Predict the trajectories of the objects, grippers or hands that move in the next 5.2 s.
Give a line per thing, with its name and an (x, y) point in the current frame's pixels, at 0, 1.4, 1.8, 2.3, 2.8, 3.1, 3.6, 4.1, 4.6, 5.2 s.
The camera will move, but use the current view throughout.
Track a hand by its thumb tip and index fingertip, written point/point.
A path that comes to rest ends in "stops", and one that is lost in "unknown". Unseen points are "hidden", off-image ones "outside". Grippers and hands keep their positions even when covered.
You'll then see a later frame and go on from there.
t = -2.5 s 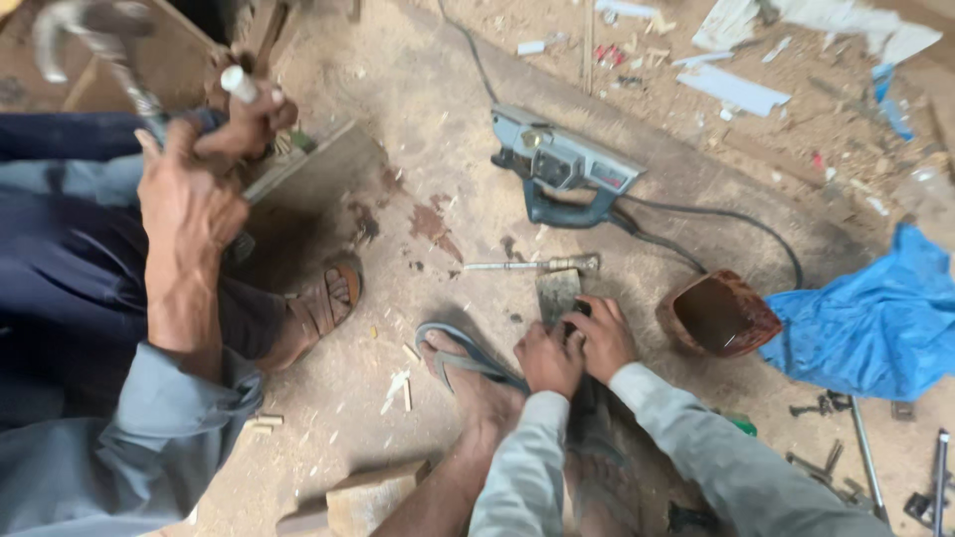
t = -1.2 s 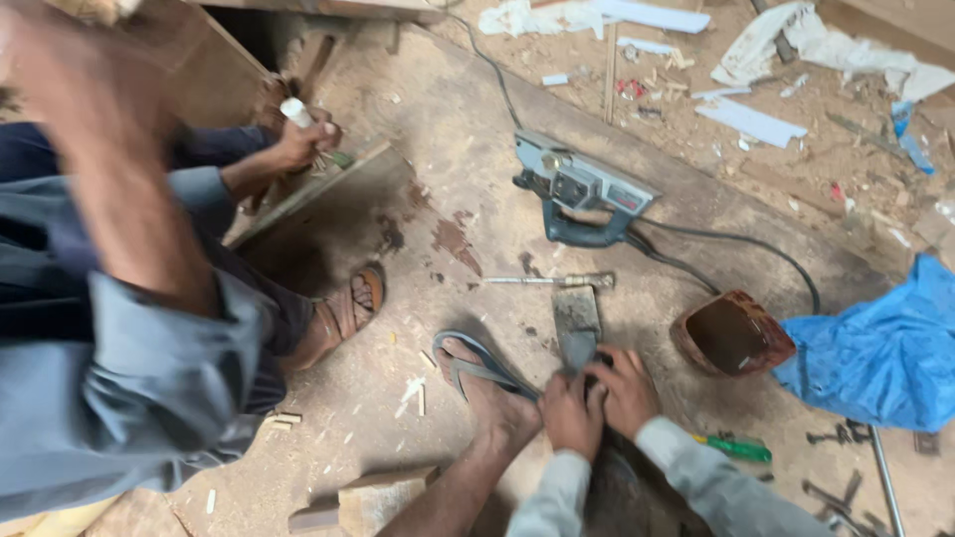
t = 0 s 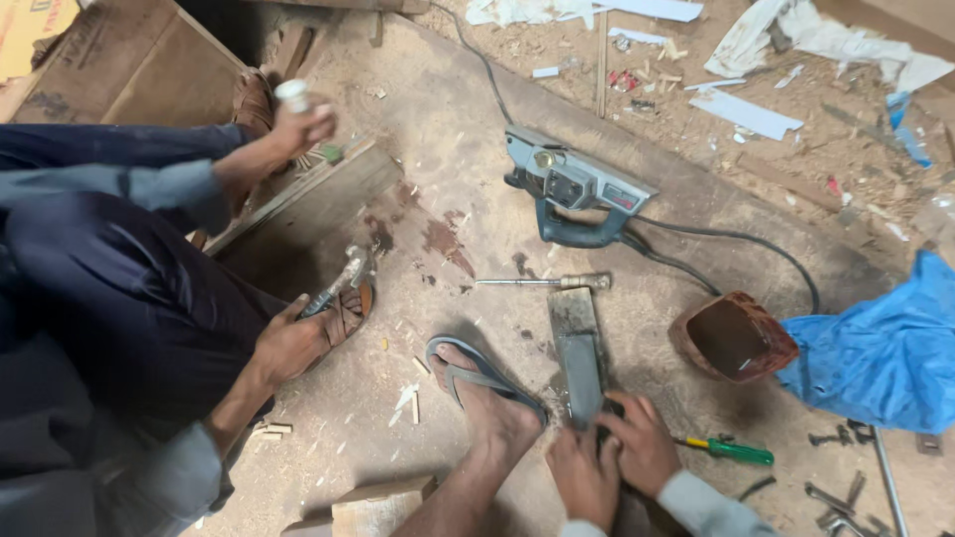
dark metal planer blade: (604, 425) (580, 337) (602, 388) (605, 408) (596, 420) (585, 335) (575, 325) (574, 341) (572, 343) (595, 358)
left hand: (612, 426)/(596, 406) (587, 358)/(575, 345) (609, 403)/(596, 387) (610, 419)/(594, 402) (601, 427)/(583, 407) (587, 352)/(574, 342) (579, 347)/(567, 335) (579, 367)/(566, 352) (579, 373)/(565, 356) (599, 377)/(587, 364)
right hand: (613, 422)/(596, 404) (593, 356)/(579, 339) (612, 403)/(598, 385) (615, 417)/(600, 397) (601, 418)/(588, 400) (592, 350)/(577, 334) (584, 346)/(570, 329) (583, 363)/(570, 346) (586, 372)/(571, 354) (601, 374)/(587, 357)

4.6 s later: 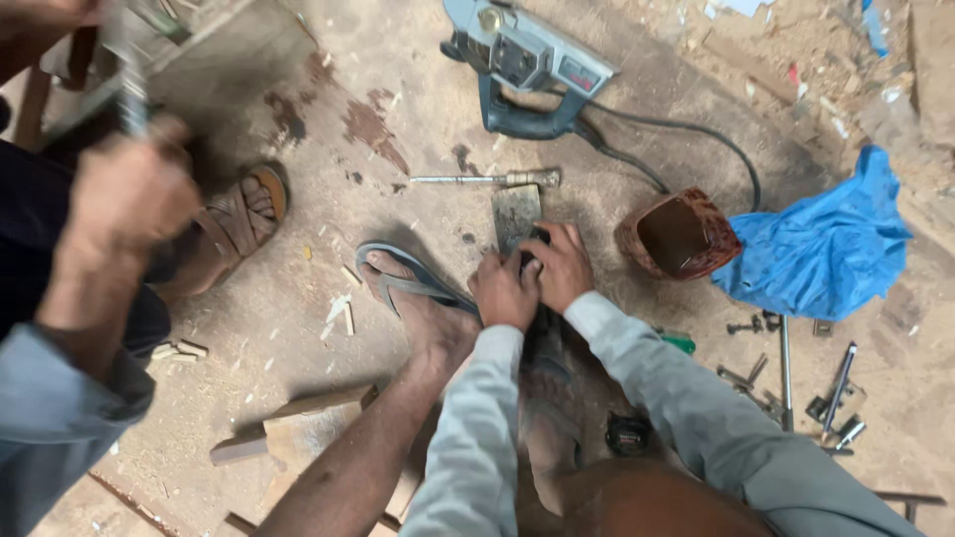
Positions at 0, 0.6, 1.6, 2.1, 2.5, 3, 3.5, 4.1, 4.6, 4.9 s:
dark metal planer blade: (531, 249) (555, 264) (551, 269) (552, 299) (560, 330) (555, 314) (552, 301) (559, 309) (556, 293) (544, 257)
left hand: (538, 280)/(523, 263) (559, 282)/(546, 270) (555, 287)/(543, 273) (560, 313)/(544, 298) (569, 341)/(552, 323) (560, 329)/(544, 312) (557, 317)/(542, 301) (566, 321)/(550, 306) (562, 304)/(546, 291) (551, 275)/(536, 261)
right hand: (546, 278)/(531, 261) (561, 279)/(547, 263) (558, 285)/(545, 268) (564, 308)/(547, 292) (568, 336)/(552, 318) (563, 325)/(549, 308) (562, 312)/(546, 296) (567, 317)/(553, 300) (562, 300)/(548, 285) (554, 272)/(540, 257)

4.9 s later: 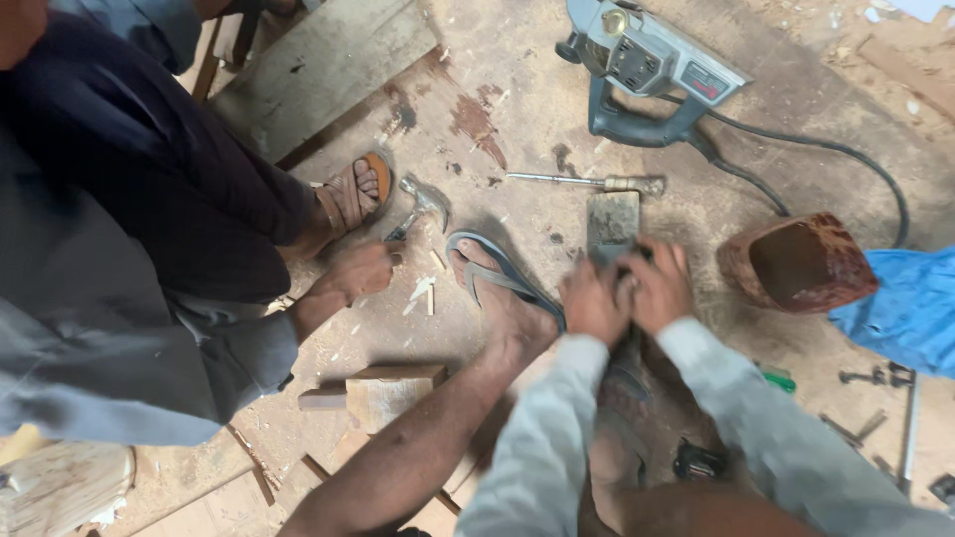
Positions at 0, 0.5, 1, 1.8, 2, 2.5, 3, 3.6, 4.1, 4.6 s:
dark metal planer blade: (627, 267) (624, 287) (619, 315) (629, 277) (637, 344) (633, 331) (627, 303) (622, 315) (619, 301) (624, 291)
left hand: (631, 287)/(618, 270) (628, 306)/(616, 286) (622, 331)/(610, 309) (631, 294)/(619, 276) (637, 347)/(619, 323) (640, 341)/(624, 321) (631, 318)/(616, 302) (630, 332)/(615, 311) (624, 317)/(609, 299) (632, 312)/(619, 295)
right hand: (635, 285)/(622, 266) (636, 302)/(621, 282) (628, 324)/(614, 305) (635, 290)/(624, 271) (641, 341)/(625, 320) (642, 337)/(627, 316) (634, 314)/(620, 295) (633, 326)/(617, 307) (630, 314)/(615, 296) (637, 309)/(622, 290)

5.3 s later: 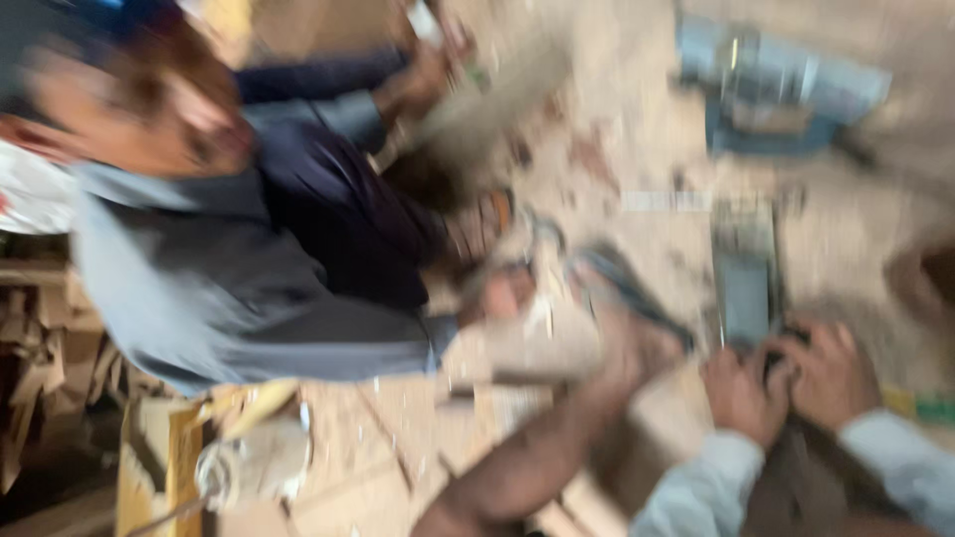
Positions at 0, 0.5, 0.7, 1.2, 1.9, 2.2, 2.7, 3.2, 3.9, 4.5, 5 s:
dark metal planer blade: (777, 354) (769, 333) (744, 301) (771, 343) (755, 256) (750, 339) (764, 331) (755, 303) (769, 353) stops
left hand: (784, 374)/(767, 349) (777, 354)/(756, 331) (753, 324)/(737, 306) (778, 357)/(757, 334) (758, 286)/(743, 267) (760, 352)/(741, 328) (770, 348)/(752, 328) (765, 322)/(745, 300) (773, 362)/(752, 336) stops
right hand: (786, 368)/(767, 346) (776, 347)/(762, 324) (760, 322)/(743, 299) (782, 351)/(761, 327) (765, 284)/(748, 265) (765, 349)/(747, 328) (776, 341)/(762, 320) (771, 320)/(752, 298) (777, 354)/(759, 331) stops

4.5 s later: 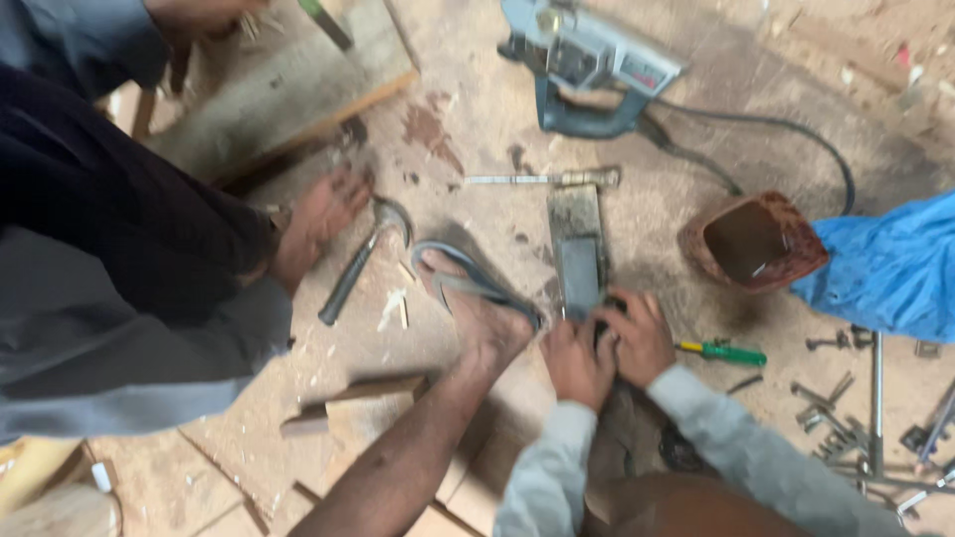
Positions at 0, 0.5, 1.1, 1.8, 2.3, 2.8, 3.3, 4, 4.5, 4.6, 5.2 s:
dark metal planer blade: (604, 319) (603, 324) (588, 309) (599, 241) (594, 266) (591, 280) (587, 299) (586, 237) (589, 244) (592, 233) (619, 210)
left hand: (613, 334)/(596, 315) (609, 335)/(591, 313) (594, 328)/(577, 309) (603, 264)/(588, 249) (600, 285)/(585, 267) (594, 295)/(579, 277) (592, 311)/(574, 291) (590, 267)/(577, 254) (594, 270)/(579, 253) (596, 261)/(581, 245) (612, 215)/(591, 199)
right hand: (614, 326)/(597, 308) (610, 328)/(594, 311) (598, 322)/(582, 304) (608, 263)/(592, 244) (607, 285)/(589, 265) (601, 292)/(585, 275) (597, 308)/(580, 292) (594, 260)/(581, 242) (598, 270)/(583, 251) (598, 256)/(582, 236) (614, 209)/(608, 180)

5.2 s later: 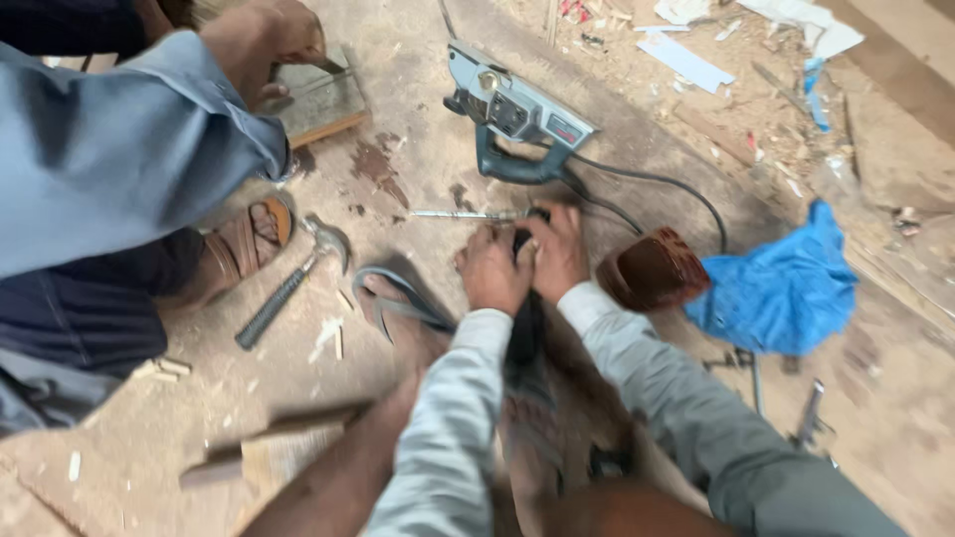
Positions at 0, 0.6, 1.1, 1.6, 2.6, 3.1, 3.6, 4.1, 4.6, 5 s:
dark metal planer blade: (527, 231) (544, 290) (507, 331) (496, 341) (496, 345) (643, 220) (637, 207) (643, 210) (527, 254) (515, 254)
left hand: (522, 235)/(504, 223) (488, 364)/(470, 339) (496, 360)/(473, 328) (491, 370)/(481, 343) (491, 355)/(491, 338) (480, 341)/(476, 323) (482, 336)/(481, 321) (471, 328)/(489, 320) (475, 333)/(490, 343) (482, 335)/(477, 322)
right hand: (523, 231)/(517, 207) (564, 265)/(534, 284) (544, 272)/(500, 315) (531, 294)/(492, 325) (515, 323)/(487, 329) (632, 241)/(639, 207) (646, 236)/(635, 211) (652, 238)/(645, 204) (538, 281)/(525, 221) (523, 288)/(505, 233)

